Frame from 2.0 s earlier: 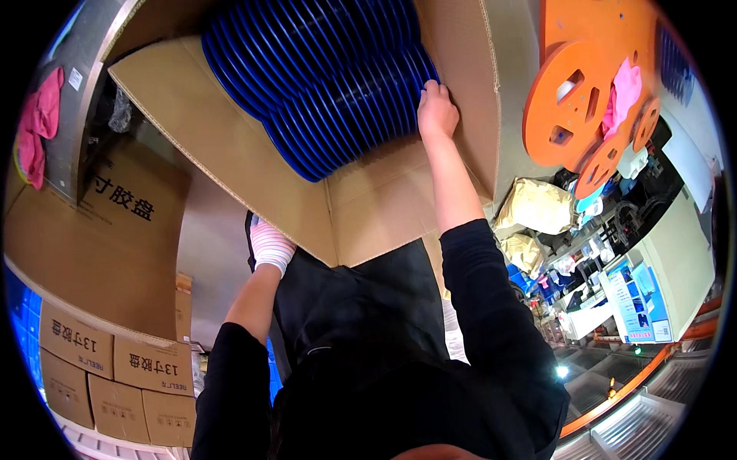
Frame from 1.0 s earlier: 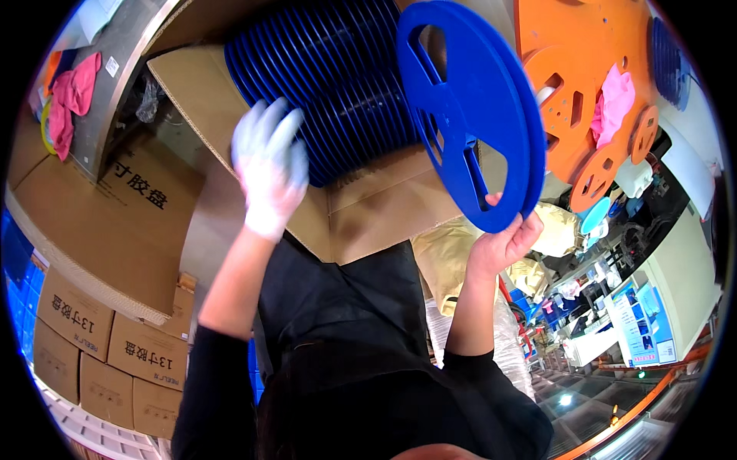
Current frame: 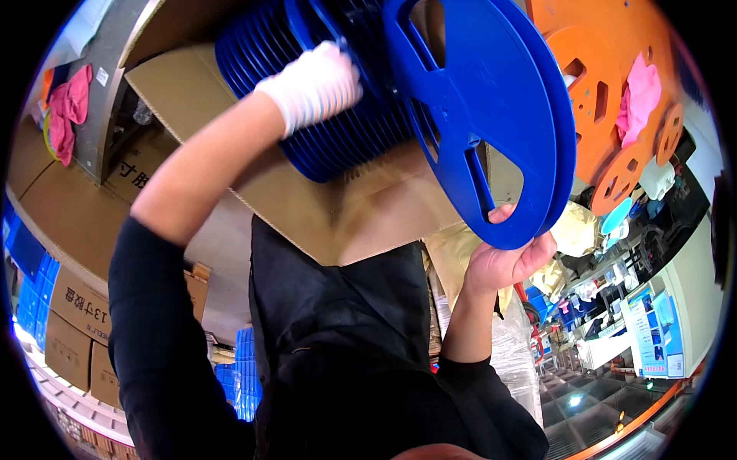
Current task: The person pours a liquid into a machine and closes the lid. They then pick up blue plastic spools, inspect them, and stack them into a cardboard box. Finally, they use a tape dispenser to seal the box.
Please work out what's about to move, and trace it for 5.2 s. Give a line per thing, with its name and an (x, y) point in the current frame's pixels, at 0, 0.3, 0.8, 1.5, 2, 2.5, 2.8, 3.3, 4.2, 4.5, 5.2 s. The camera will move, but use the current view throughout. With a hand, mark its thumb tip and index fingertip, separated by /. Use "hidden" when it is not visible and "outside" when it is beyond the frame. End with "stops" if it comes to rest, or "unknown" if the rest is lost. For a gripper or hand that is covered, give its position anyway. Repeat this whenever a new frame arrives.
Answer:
blue plastic spool: (478, 106) (423, 59) (411, 42) (394, 24) (362, 28) hidden hidden hidden hidden hidden hidden
blue plastic spool: (328, 40) (320, 112) (315, 130) (305, 205) (320, 199) (338, 188) (468, 171) (498, 139) (427, 85) stops
left hand: (336, 93)/(337, 91) (316, 202)/(312, 196) (326, 227)/(328, 213) (334, 265)/(332, 255) (346, 260)/(345, 249) (386, 280)/(383, 270) (374, 103)/(386, 75) (399, 101)/(404, 79) (424, 174)/(430, 153) (337, 253)/(341, 227) (300, 216)/(292, 200)
right hand: (529, 227)/(531, 218) (515, 151)/(514, 140) (495, 84)/(492, 76) (451, 53)/(447, 43) (407, 82)/(427, 48) (416, 267)/(398, 234) (514, 296)/(492, 259) (539, 280)/(513, 230) (451, 153)/(458, 130) (432, 191)/(450, 165) (412, 90)/(423, 78)

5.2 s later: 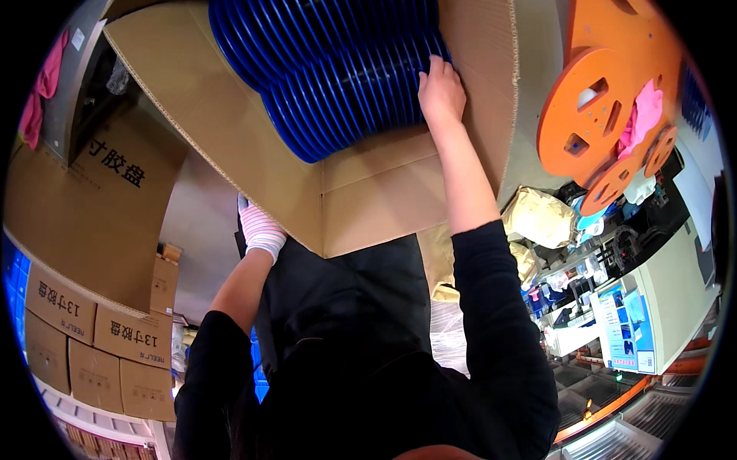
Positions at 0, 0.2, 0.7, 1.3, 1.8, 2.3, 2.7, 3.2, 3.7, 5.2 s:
blue plastic spool: hidden hidden hidden (367, 89) (373, 82) (362, 186) (527, 162) (531, 159) (477, 151) (513, 141)
left hand: (287, 198)/(278, 180) (285, 194)/(278, 177) (285, 197)/(276, 182) (285, 197)/(272, 179) (286, 196)/(272, 175) (279, 189)/(272, 175) (262, 201)/(247, 181) (398, 129)/(405, 103) (308, 132)/(282, 122) (323, 90)/(305, 56)
right hand: (421, 73)/(434, 62) (429, 67)/(437, 64) (415, 106)/(421, 95) (358, 94)/(364, 84) (365, 90)/(369, 96) (450, 274)/(444, 266) (541, 289)/(536, 255) (534, 262)/(523, 265) (517, 254)/(497, 252) (535, 259)/(527, 232)

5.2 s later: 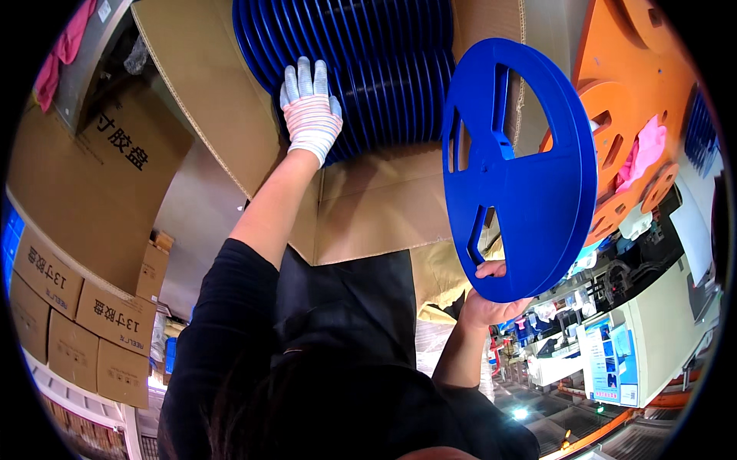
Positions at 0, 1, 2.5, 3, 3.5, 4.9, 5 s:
blue plastic spool: (512, 167) (513, 160) (494, 14) (439, 13) hidden hidden hidden
blue plastic spool: hidden hidden (354, 201) (349, 207) (439, 152) (402, 118) (401, 121)
left hand: (332, 98)/(320, 63) (388, 61)/(405, 26) (357, 300)/(374, 281) (364, 284)/(358, 271) (434, 248)/(453, 231) (373, 164)/(372, 143) (373, 163)/(374, 143)
right hand: (524, 285)/(518, 257) (525, 285)/(513, 253) (531, 49)/(513, 52) (440, 298)/(395, 240) (472, 310)/(476, 259) (447, 231)/(423, 169) (438, 236)/(413, 176)

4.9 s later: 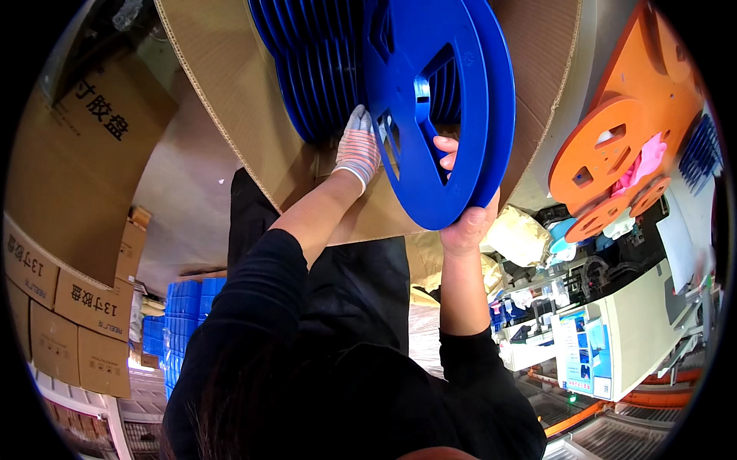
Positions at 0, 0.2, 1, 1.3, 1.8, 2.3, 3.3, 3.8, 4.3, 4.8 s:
blue plastic spool: (476, 81) (476, 81) (476, 81) (476, 81) (476, 81) (476, 81) (472, 77) (526, 133) (523, 149) (618, 212)
blue plastic spool: (432, 98) (430, 101) (404, 84) (381, 84) hidden hidden hidden hidden hidden hidden
blue plastic spool: hidden hidden hidden (460, 80) (460, 80) (460, 80) (459, 76) (500, 130) (503, 143) (504, 115)
left hand: (375, 142)/(375, 119) (374, 140)/(377, 119) (377, 155)/(377, 134) (320, 239)/(321, 206) (275, 179)/(265, 154) (269, 175)/(261, 154) (268, 170)/(260, 152) (360, 180)/(361, 124) (464, 167)/(467, 115) (487, 151)/(478, 119)
right hand: (484, 225)/(453, 156) (474, 230)/(442, 162) (426, 186)/(419, 138) (421, 182)/(441, 155) (435, 138)/(454, 123) (453, 93)/(474, 84) (452, 86)/(456, 86) (493, 196)/(497, 195) (497, 230)/(503, 228) (578, 340)/(591, 318)

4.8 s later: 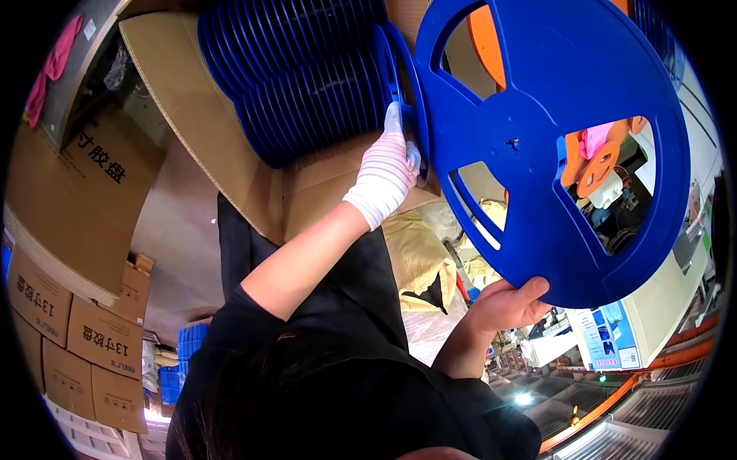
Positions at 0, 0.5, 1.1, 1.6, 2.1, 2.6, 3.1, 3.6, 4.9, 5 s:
blue plastic spool: (541, 144) (509, 91) (421, 73) (408, 61) (388, 82) stops
blue plastic spool: (401, 98) (384, 78) (361, 87) (360, 88) (380, 81) stops
blue plastic spool: hidden hidden hidden hidden hidden hidden (374, 88) (375, 86) (487, 177) (486, 177)
left hand: (411, 136)/(401, 112) (404, 111)/(391, 84) (390, 129)/(385, 114) (384, 135)/(387, 114) (253, 222)/(241, 195) (257, 202)/(247, 184) (250, 197)/(245, 181) (251, 196)/(244, 181) (366, 115)/(379, 93) (379, 95)/(393, 79)
right hand: (545, 285)/(558, 262) (536, 242)/(555, 220) (462, 147)/(464, 140) (433, 120)/(441, 115) (394, 163)/(405, 148) (384, 108)/(405, 90) (380, 97)/(385, 95) (379, 99)/(384, 97) (481, 284)/(481, 278) (480, 285)/(480, 279)

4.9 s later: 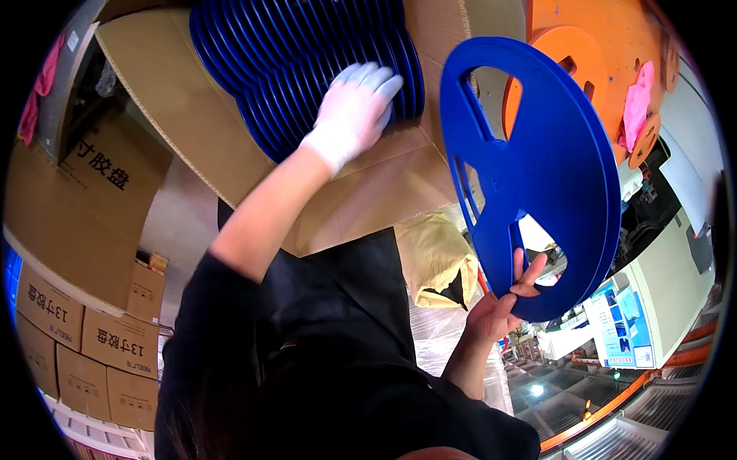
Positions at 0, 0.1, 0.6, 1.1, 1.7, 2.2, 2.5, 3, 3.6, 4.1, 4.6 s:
blue plastic spool: (413, 71) (413, 71) (410, 64) (417, 78) (424, 80) (408, 70) (406, 68) (402, 68) (412, 81) (427, 81) (408, 68)
blue plastic spool: (400, 63) (397, 62) (390, 60) (380, 80) (392, 87) (383, 77) (381, 77) (379, 79) (387, 94) (406, 96) (395, 84)
blue plastic spool: (521, 178) (520, 179) (522, 173) (534, 165) (503, 117) (467, 87) (442, 67) hidden hidden hidden hidden
left hand: (383, 106)/(397, 81) (396, 83)/(411, 65) (397, 84)/(403, 76) (405, 150)/(406, 137) (421, 189)/(422, 169) (409, 152)/(401, 144) (415, 151)/(405, 146) (415, 161)/(415, 150) (418, 193)/(422, 178) (434, 199)/(432, 184) (417, 167)/(422, 155)
right hand: (510, 297)/(510, 289) (509, 298)/(509, 290) (515, 289)/(522, 275) (517, 293)/(517, 284) (485, 237)/(518, 214) (463, 178)/(472, 165) (437, 147)/(454, 132) (428, 114)/(437, 93) (435, 144)/(441, 120) (449, 147)/(454, 122) (429, 119)/(433, 89)

